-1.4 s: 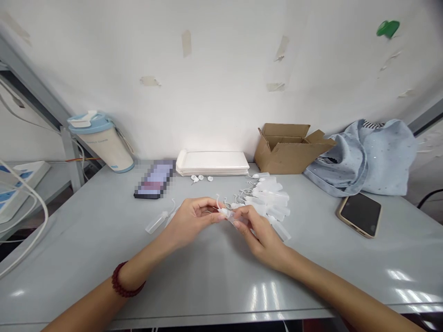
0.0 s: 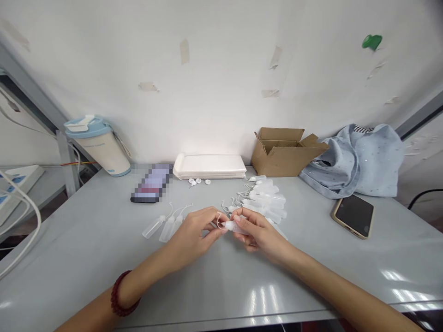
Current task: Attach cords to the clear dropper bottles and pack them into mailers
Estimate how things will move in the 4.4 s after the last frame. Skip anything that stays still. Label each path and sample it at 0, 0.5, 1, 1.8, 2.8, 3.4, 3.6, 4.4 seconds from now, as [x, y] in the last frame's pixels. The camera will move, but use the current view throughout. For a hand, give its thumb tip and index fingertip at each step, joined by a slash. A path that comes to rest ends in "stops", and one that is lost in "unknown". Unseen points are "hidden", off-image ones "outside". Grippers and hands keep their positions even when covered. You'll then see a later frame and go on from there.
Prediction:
clear dropper bottle with cord: [235, 227] [238, 230] [235, 230] [235, 225] [236, 233] [234, 232] [234, 226] [246, 211]
left hand: [227, 228]/[230, 228] [232, 226]/[227, 244] [231, 229]/[224, 247] [229, 221]/[221, 244] [229, 223]/[217, 251] [228, 230]/[223, 241] [227, 226]/[228, 228] [210, 187]/[209, 192]
right hand: [234, 215]/[236, 224] [235, 213]/[233, 224] [234, 221]/[243, 235] [235, 231]/[229, 224] [238, 235]/[237, 227] [237, 217]/[244, 224] [238, 216]/[242, 222] [243, 210]/[239, 208]

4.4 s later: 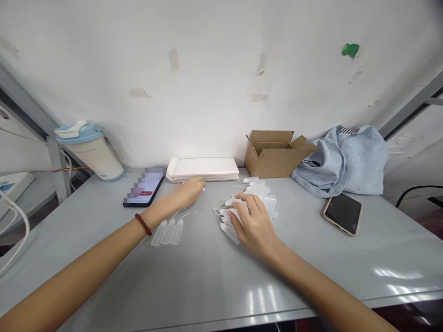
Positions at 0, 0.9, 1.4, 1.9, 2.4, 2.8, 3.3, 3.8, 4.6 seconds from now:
clear dropper bottle with cord: [177, 233] [174, 232] [212, 214] [220, 216] [214, 223] [216, 221] [217, 221] [219, 222] [222, 224]
small white bottle cap: [204, 188] [179, 188] [187, 199] [209, 215] [207, 224] [207, 223] [209, 222] stops
left hand: [203, 190]/[202, 195] [185, 191]/[183, 189] [195, 200]/[197, 201] [212, 220]/[210, 221] [213, 224]/[206, 240] [210, 227]/[210, 230] [212, 220]/[212, 232] [213, 225]/[216, 224] [214, 226]/[215, 228]
right hand: [234, 211]/[230, 210] [179, 230]/[187, 237] [215, 216]/[221, 215] [224, 221]/[226, 215] [227, 223]/[223, 223] [223, 225]/[222, 221] [226, 223]/[225, 223] [223, 225]/[224, 221] [228, 224]/[224, 220]

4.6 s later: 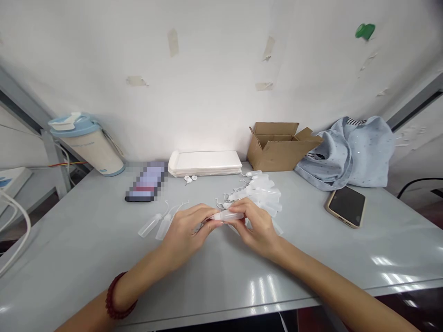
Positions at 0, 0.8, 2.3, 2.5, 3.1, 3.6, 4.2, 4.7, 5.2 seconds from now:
clear dropper bottle with cord: [230, 217] [227, 221] [225, 226] [227, 225] [232, 204] [241, 177] [232, 176] stops
clear dropper bottle with cord: [171, 226] [171, 226] [171, 226] [171, 226] [171, 226] [171, 226] [171, 226] [172, 229] [183, 225]
small white bottle cap: [217, 217] [216, 220] hidden hidden [224, 203] hidden hidden hidden hidden
small white bottle cap: [189, 180] [189, 180] [189, 180] [189, 180] [189, 180] [186, 184] [183, 189] [183, 185] [183, 186]
left hand: [220, 220]/[221, 222] [219, 223]/[214, 240] [218, 218]/[203, 239] [219, 219]/[206, 243] [206, 200]/[201, 215] [191, 181]/[191, 182] [187, 191]/[184, 191] [187, 185]/[186, 186] [188, 185]/[187, 186]
right hand: [233, 217]/[229, 213] [226, 225]/[234, 233] [222, 230]/[227, 239] [224, 229]/[223, 237] [233, 207]/[230, 212] [250, 190]/[236, 182] [226, 218]/[218, 219] [180, 222]/[189, 235] [183, 232]/[195, 235]

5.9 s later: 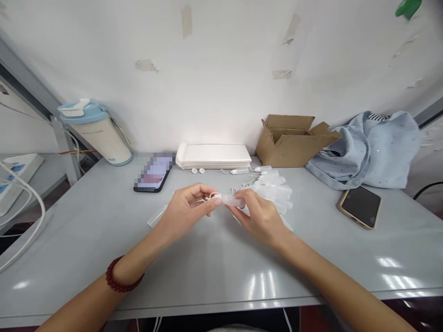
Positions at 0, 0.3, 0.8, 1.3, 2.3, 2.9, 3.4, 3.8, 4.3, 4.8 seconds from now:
clear dropper bottle with cord: [233, 200] [231, 201] [231, 205] [230, 207] [230, 211] [231, 211] [238, 221] [238, 189] [244, 182] [245, 180]
small white bottle cap: [217, 197] [220, 201] [221, 202] [220, 204] [226, 211] [227, 211] [235, 221] [232, 186] hidden hidden
left hand: [221, 198]/[220, 198] [221, 200]/[220, 207] [223, 204]/[223, 204] [222, 203]/[219, 215] [226, 214]/[214, 232] [223, 209]/[213, 227] [228, 227]/[226, 231] [205, 189]/[208, 185] [190, 174]/[199, 171] [191, 181]/[197, 182]
right hand: [234, 204]/[235, 202] [237, 202]/[235, 206] [227, 210]/[230, 207] [227, 210]/[230, 206] [233, 200]/[241, 216] [234, 206]/[232, 212] [227, 206]/[236, 217] [243, 183]/[244, 190] [243, 187]/[237, 184] [216, 225]/[210, 225]

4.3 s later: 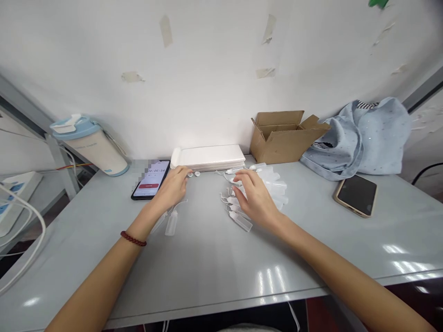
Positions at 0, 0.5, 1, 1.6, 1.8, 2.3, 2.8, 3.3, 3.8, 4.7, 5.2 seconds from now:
clear dropper bottle with cord: [172, 224] [172, 224] [172, 224] [183, 216] [200, 209] [235, 211] [232, 217] [232, 220] [236, 219] stops
small white bottle cap: [190, 174] [189, 183] [185, 182] [182, 178] [186, 182] [211, 202] [221, 210] [221, 216] [226, 215] stops
left hand: [186, 178]/[195, 174] [187, 185]/[194, 185] [189, 181]/[187, 181] [185, 179]/[183, 179] [191, 181]/[189, 181] [216, 204]/[221, 201] [224, 212]/[228, 214] [225, 221]/[232, 225] [224, 214]/[224, 225] [224, 211]/[214, 232] [227, 219]/[226, 226]
right hand: [237, 187]/[232, 184] [213, 226]/[208, 227] [170, 227]/[182, 223] [185, 221]/[186, 218] [201, 215]/[202, 211] [232, 203]/[222, 202] [230, 208]/[226, 208] [230, 210]/[228, 207] [233, 205]/[229, 205] [232, 209]/[229, 205] [232, 205]/[231, 205]

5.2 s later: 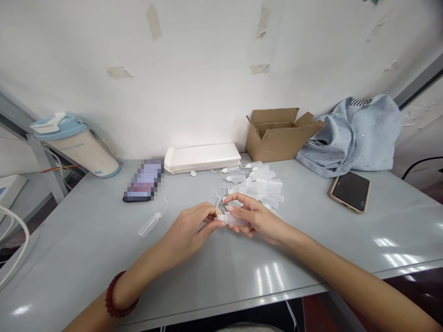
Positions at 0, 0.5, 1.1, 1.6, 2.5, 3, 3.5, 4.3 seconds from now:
left hand: [222, 219]/[221, 226] [223, 217]/[215, 234] [225, 230]/[227, 230] [229, 223]/[219, 244] [224, 223]/[214, 234] [223, 216]/[213, 237] [222, 216]/[218, 233] [223, 214]/[218, 240]
right hand: [227, 205]/[226, 205] [227, 206]/[226, 206] [226, 206]/[225, 212] [227, 206]/[226, 208] [226, 208]/[232, 220] [225, 213]/[227, 218] [227, 209]/[231, 211] [227, 219]/[231, 215]

